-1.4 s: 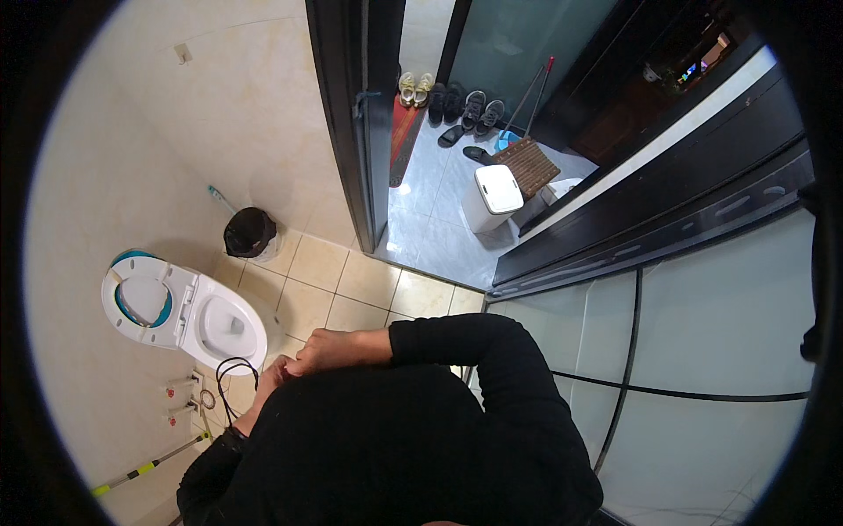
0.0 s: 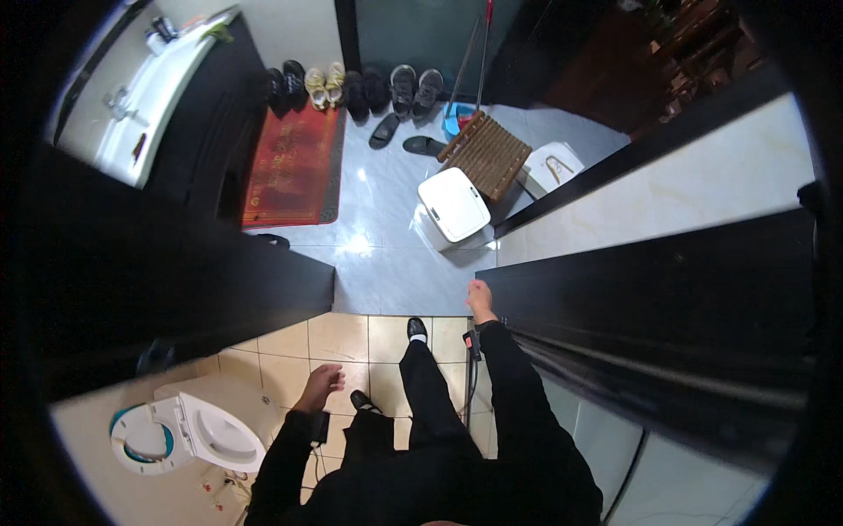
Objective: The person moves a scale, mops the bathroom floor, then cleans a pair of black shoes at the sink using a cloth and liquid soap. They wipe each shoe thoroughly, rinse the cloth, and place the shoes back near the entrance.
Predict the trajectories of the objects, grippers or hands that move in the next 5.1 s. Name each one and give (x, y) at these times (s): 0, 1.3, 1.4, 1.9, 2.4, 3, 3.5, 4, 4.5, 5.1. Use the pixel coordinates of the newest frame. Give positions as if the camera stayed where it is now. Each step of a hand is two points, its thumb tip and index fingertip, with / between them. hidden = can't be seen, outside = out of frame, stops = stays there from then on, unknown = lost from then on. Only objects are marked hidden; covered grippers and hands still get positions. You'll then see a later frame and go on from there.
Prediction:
white lidded plastic box: (453, 208) (404, 269) (392, 295) (295, 392) (262, 478) outside outside outside outside outside
left hand: (336, 368)/(342, 367) (391, 296)/(401, 299) (381, 323)/(397, 324) (299, 416)/(326, 412) (288, 501)/(296, 485) outside outside outside outside outside
right hand: (469, 281)/(470, 280) (440, 266)/(439, 270) (428, 283)/(428, 284) (318, 360)/(322, 352) (263, 436)/(267, 428) outside outside outside outside outside

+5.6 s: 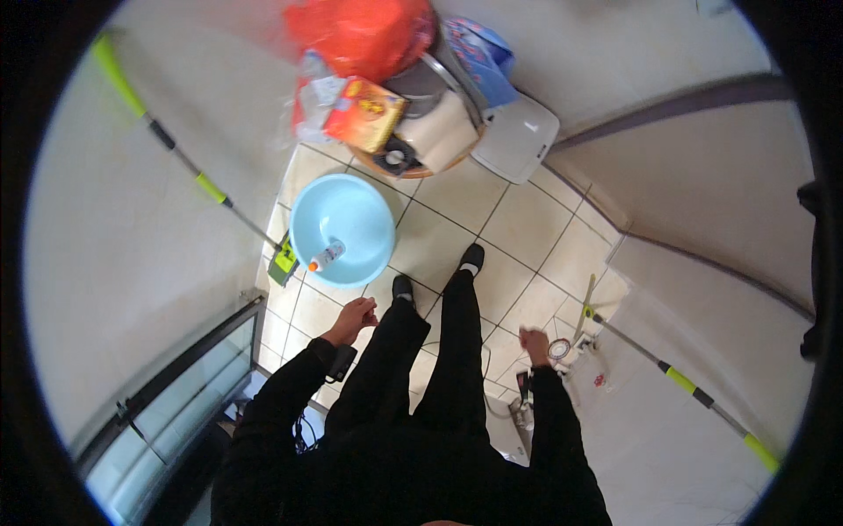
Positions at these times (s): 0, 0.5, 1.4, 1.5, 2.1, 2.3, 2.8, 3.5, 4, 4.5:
lime green flat mop: (192, 168) (192, 168) (192, 168) (192, 168) (187, 218) (164, 321) (247, 525) outside (313, 509) outside
left hand: (372, 297)/(374, 308) (306, 380)/(310, 383) (368, 454)/(371, 455) (372, 460)/(375, 461) (365, 497)/(370, 493) (329, 490)/(331, 485) outside outside outside outside
right hand: (517, 330)/(521, 342) (512, 358)/(516, 357) (291, 185)/(292, 186) (274, 175)/(282, 175) (159, 161)/(167, 166) (137, 294)/(141, 293) (257, 431)/(265, 426) (357, 513)/(355, 499) (319, 483)/(315, 478) (361, 499)/(360, 498)

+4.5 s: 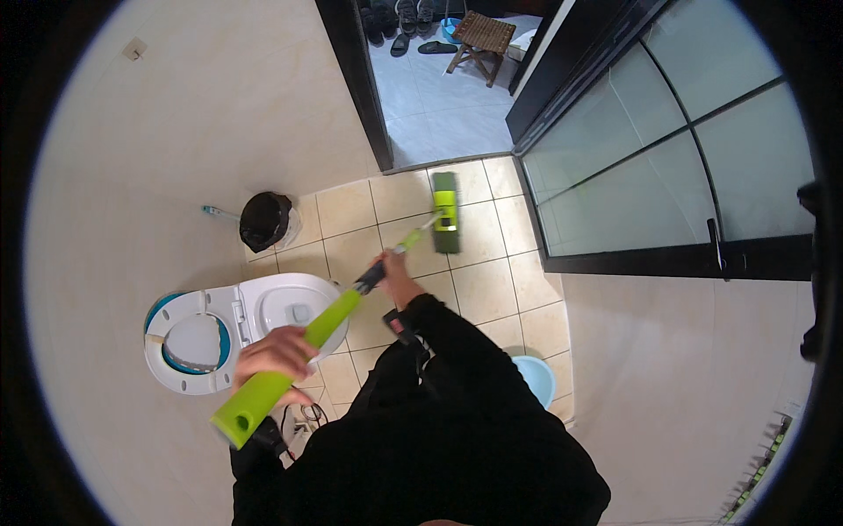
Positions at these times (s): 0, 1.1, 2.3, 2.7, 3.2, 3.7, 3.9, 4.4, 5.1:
lime green flat mop: (373, 276) (457, 326) (416, 404) (390, 453) (432, 312) (410, 325) (357, 367) (354, 377) (379, 395)
left hand: (321, 410)/(302, 378) (355, 407)/(364, 349) (443, 360)/(448, 352) (451, 485)/(423, 474) (528, 111)/(514, 143) (559, 237)/(538, 248) (482, 353)/(457, 352) (483, 418)/(453, 406) (463, 388)/(442, 379)
right hand: (382, 249)/(386, 252) (470, 304)/(479, 312) (420, 397)/(417, 401) (384, 434)/(387, 428) (439, 308)/(440, 299) (402, 311)/(401, 316) (365, 356)/(364, 347) (361, 361)/(365, 353) (390, 383)/(389, 377)

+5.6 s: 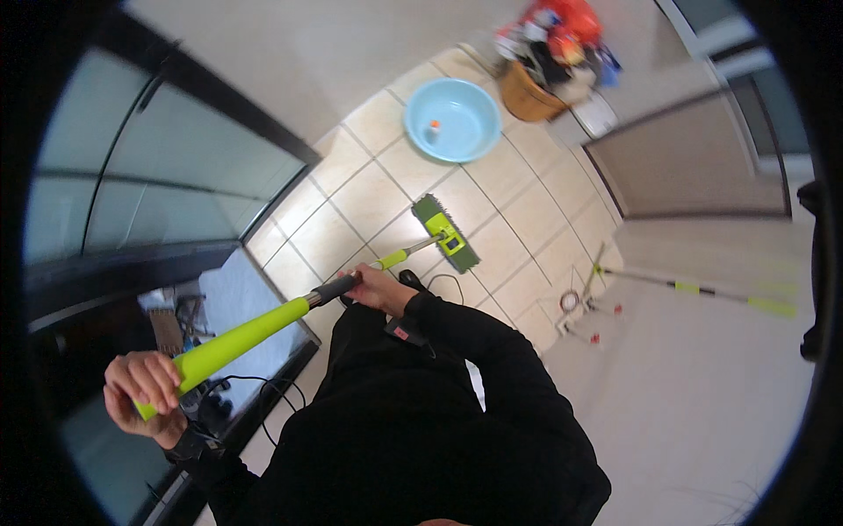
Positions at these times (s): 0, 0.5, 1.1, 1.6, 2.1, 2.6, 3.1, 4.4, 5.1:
lime green flat mop: (336, 288) (219, 353) (188, 352) (202, 383) (205, 368) (207, 384) (199, 396) (194, 437) (167, 484)
left hand: (107, 382)/(143, 399) outside/(132, 506) (131, 452)/(135, 440) (80, 410)/(92, 399) (107, 462)/(112, 445) (104, 434)/(115, 436) (88, 425)/(94, 430) (130, 468)/(136, 473) (150, 506)/(154, 504)
right hand: (352, 268)/(351, 271) (237, 325)/(239, 328) (200, 335)/(201, 338) (222, 379)/(221, 380) (219, 359)/(220, 360) (227, 377)/(233, 376) (224, 390)/(229, 389) (213, 433)/(212, 433) (204, 451)/(201, 440)

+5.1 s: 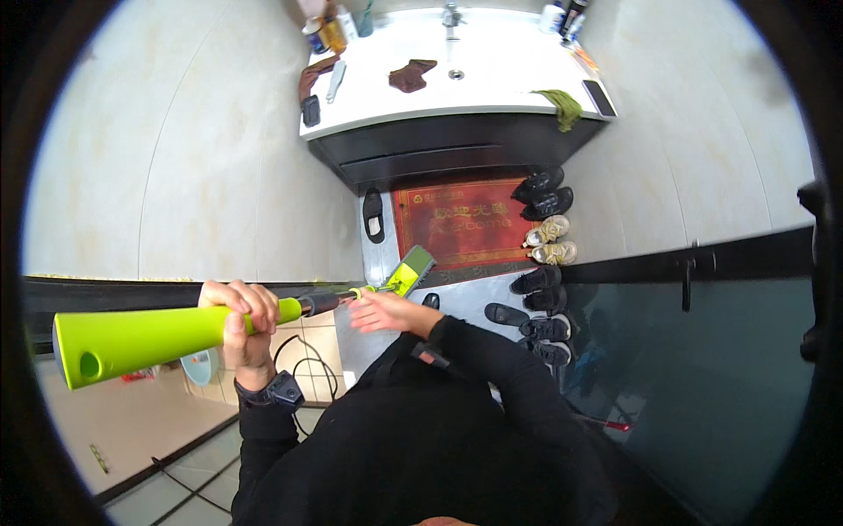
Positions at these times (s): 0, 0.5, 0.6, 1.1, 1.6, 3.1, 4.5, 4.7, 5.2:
lime green flat mop: (320, 302) (289, 243) (296, 227) (307, 144) stops
black slip-on shoe: (373, 214) (373, 214) (373, 214) (373, 214) (373, 214) (409, 225) (460, 97) (392, 103) (348, 104)
black slip-on shoe: hidden hidden hidden hidden hidden (411, 203) (482, 73) (423, 89) (388, 94)
left hand: (231, 310)/(239, 302) (258, 212)/(248, 212) (273, 201)/(264, 201) (329, 223)/(305, 221) (464, 277)/(457, 272) (462, 267)/(460, 264) (345, 240)/(345, 236) (324, 204)/(323, 200) (333, 233)/(333, 229)
right hand: (366, 287)/(355, 304) (496, 236)/(491, 240) (490, 222)/(487, 228) (434, 223)/(434, 224) (391, 245)/(387, 242) (422, 217)/(423, 196) (497, 104)/(484, 78) (414, 102)/(415, 85) (371, 108)/(372, 95)

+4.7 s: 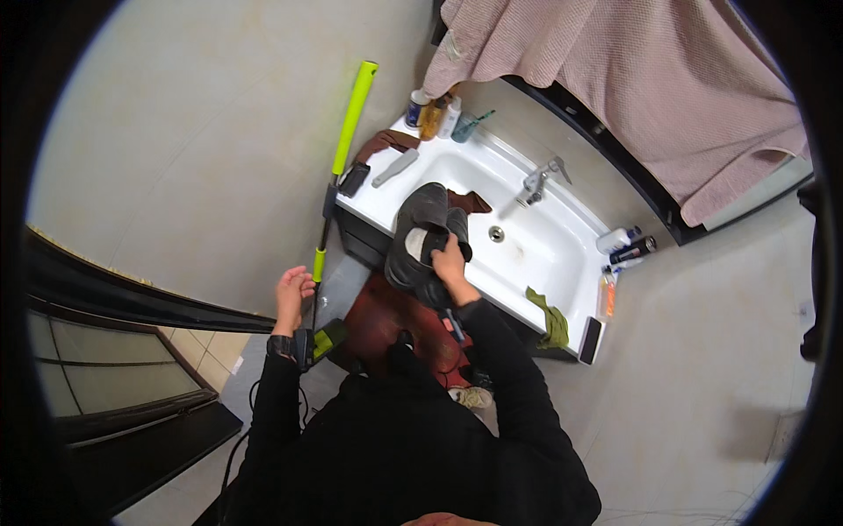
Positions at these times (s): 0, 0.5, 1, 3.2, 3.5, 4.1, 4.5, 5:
black slip-on shoe: (418, 237) (385, 204) stops
black slip-on shoe: (453, 243) (423, 223) stops
left hand: (301, 275)/(303, 269) (288, 310)/(291, 305) (451, 389)/(458, 382) (443, 348)/(452, 348) (320, 371)/(323, 368) (433, 408)/(442, 406) (434, 416)/(439, 414) (443, 420)/(445, 418)
right hand: (435, 251)/(450, 233) (399, 226)/(411, 210) (479, 219)/(483, 204) (453, 410)/(445, 408) (461, 441)/(455, 441) (475, 411)/(472, 409) (455, 424)/(455, 422) (457, 433)/(456, 434)

